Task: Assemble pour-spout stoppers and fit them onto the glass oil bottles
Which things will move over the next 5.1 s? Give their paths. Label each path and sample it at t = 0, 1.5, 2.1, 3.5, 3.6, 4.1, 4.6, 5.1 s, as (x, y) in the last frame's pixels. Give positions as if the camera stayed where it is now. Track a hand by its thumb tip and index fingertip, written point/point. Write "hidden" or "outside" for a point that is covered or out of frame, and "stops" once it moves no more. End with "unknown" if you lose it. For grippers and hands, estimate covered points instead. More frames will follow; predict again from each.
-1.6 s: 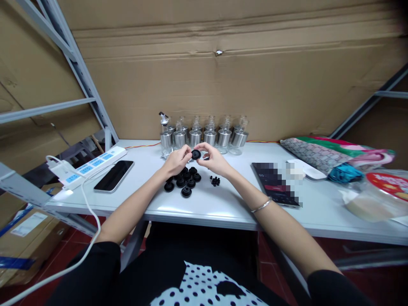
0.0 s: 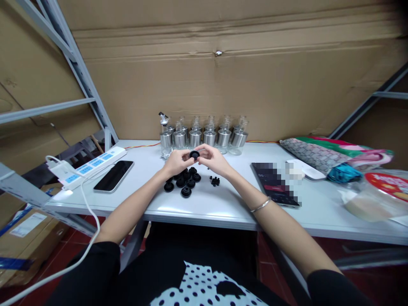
black spout lever: hidden hidden (219, 160) (200, 151) (200, 151) (198, 149) stops
left hand: (193, 159)/(188, 163) (196, 157)/(193, 149) (189, 156)/(195, 154) (191, 162)/(196, 143) (191, 162)/(195, 142) (191, 163)/(196, 143) stops
right hand: (197, 160)/(194, 153) (198, 155)/(196, 148) (223, 158)/(219, 159) (201, 152)/(206, 153) (200, 153)/(206, 154) (199, 156)/(204, 156) stops

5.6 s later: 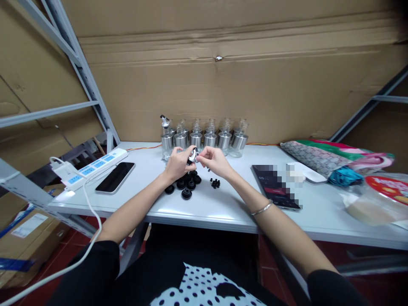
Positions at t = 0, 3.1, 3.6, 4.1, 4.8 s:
chrome pour spout with black stopper: (193, 156) (214, 111) (220, 148) (222, 157) (211, 148)
steel-sleeved glass oil bottle: (180, 141) (195, 130) (209, 175) (205, 184) (204, 184)
black spout lever: (195, 149) (215, 112) hidden hidden (216, 133)
right hand: (195, 158)/(201, 158) (201, 108)/(205, 111) (203, 148)/(212, 152) (212, 150)/(207, 157) (216, 136)/(204, 139)

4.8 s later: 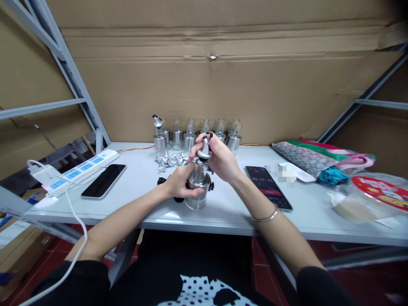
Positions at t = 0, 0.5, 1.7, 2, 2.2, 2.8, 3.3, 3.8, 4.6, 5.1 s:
chrome pour spout with black stopper: (205, 151) (201, 157) (175, 98) (168, 111) (173, 117) (175, 121) stops
steel-sleeved glass oil bottle: (198, 187) (197, 187) (185, 130) (174, 136) (176, 139) (176, 141) (174, 144) stops
chrome pour spout: hidden hidden hidden hidden hidden hidden hidden (179, 158) (190, 161) (195, 161)
black spout lever: (209, 135) (204, 142) (169, 84) (167, 104) (173, 110) (174, 115) stops
left hand: (202, 191)/(201, 175) (201, 191)/(202, 172) (194, 138)/(183, 118) (179, 133)/(171, 122) (180, 137)/(174, 127) (179, 139)/(174, 126) (174, 151)/(178, 146) (176, 159)/(181, 157) (193, 162)/(196, 156) (199, 173)/(187, 166)
right hand: (209, 138)/(197, 140) (205, 147)/(196, 139) (238, 127)/(224, 130) (230, 129)/(219, 132) (227, 129)/(216, 133) (224, 129)/(217, 132) (199, 149)/(198, 147) (197, 155)/(194, 155) (188, 170)/(189, 169) (188, 163)/(197, 170)

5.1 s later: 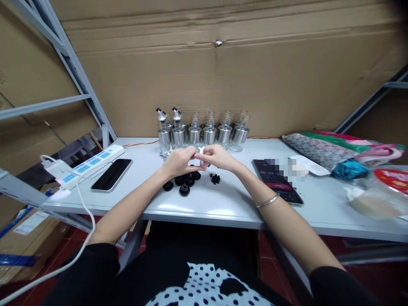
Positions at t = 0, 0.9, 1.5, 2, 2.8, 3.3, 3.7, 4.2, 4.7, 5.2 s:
small black spout cap: hidden (211, 174) (206, 172) (202, 161) (198, 159) (202, 146) (201, 147) stops
right hand: (193, 156)/(203, 164) (211, 172)/(215, 172) (208, 172)/(205, 174) (202, 162)/(204, 165) (197, 160)/(202, 164) (201, 148)/(204, 144) (201, 149)/(200, 146) (201, 150)/(201, 146) (200, 147)/(193, 150) (200, 149)/(196, 152)

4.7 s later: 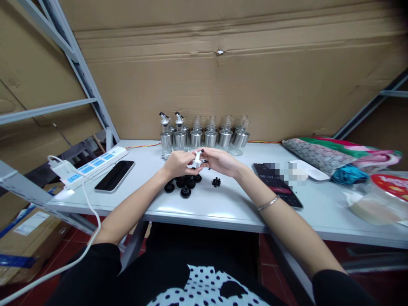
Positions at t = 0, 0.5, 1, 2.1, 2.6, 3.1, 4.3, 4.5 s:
chrome pour spout: (197, 160) (198, 160) (206, 151) (206, 153) (206, 153) (207, 153) (209, 145) (207, 146)
black round stopper: hidden hidden (193, 172) (192, 171) (200, 160) (201, 161) (203, 152) (202, 150)
small black spout cap: (202, 151) (203, 153) (211, 142) hidden hidden hidden hidden hidden
left hand: (200, 166)/(190, 165) (200, 168)/(190, 166) (195, 161)/(192, 162) (194, 165)/(190, 167) (197, 158)/(196, 159) (198, 158)/(197, 161) (199, 156)/(195, 163) (198, 155)/(195, 162)
right hand: (201, 150)/(195, 153) (201, 152)/(197, 155) (209, 137)/(207, 144) (206, 143)/(207, 149) (209, 140)/(207, 145) (209, 141)/(207, 146) (217, 132)/(209, 142) (214, 133)/(209, 143)

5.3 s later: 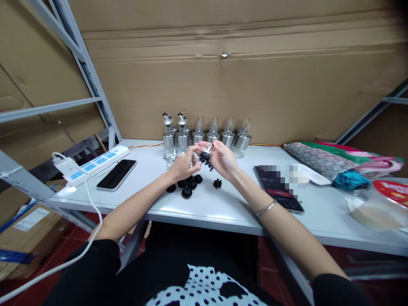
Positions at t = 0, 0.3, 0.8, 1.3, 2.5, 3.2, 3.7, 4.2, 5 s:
chrome pour spout: (207, 152) (205, 153) (202, 153) (201, 152) (202, 156) (201, 150) (201, 147) stops
black round stopper: (205, 157) (202, 157) (199, 156) (199, 156) (201, 159) (199, 154) (199, 151) stops
right hand: (212, 141)/(215, 145) (211, 143)/(214, 144) (201, 157)/(199, 150) (204, 159)/(199, 151) (200, 165)/(199, 157) (201, 159)/(199, 147) (201, 157)/(202, 145) (201, 158)/(201, 150) (202, 152)/(202, 148)

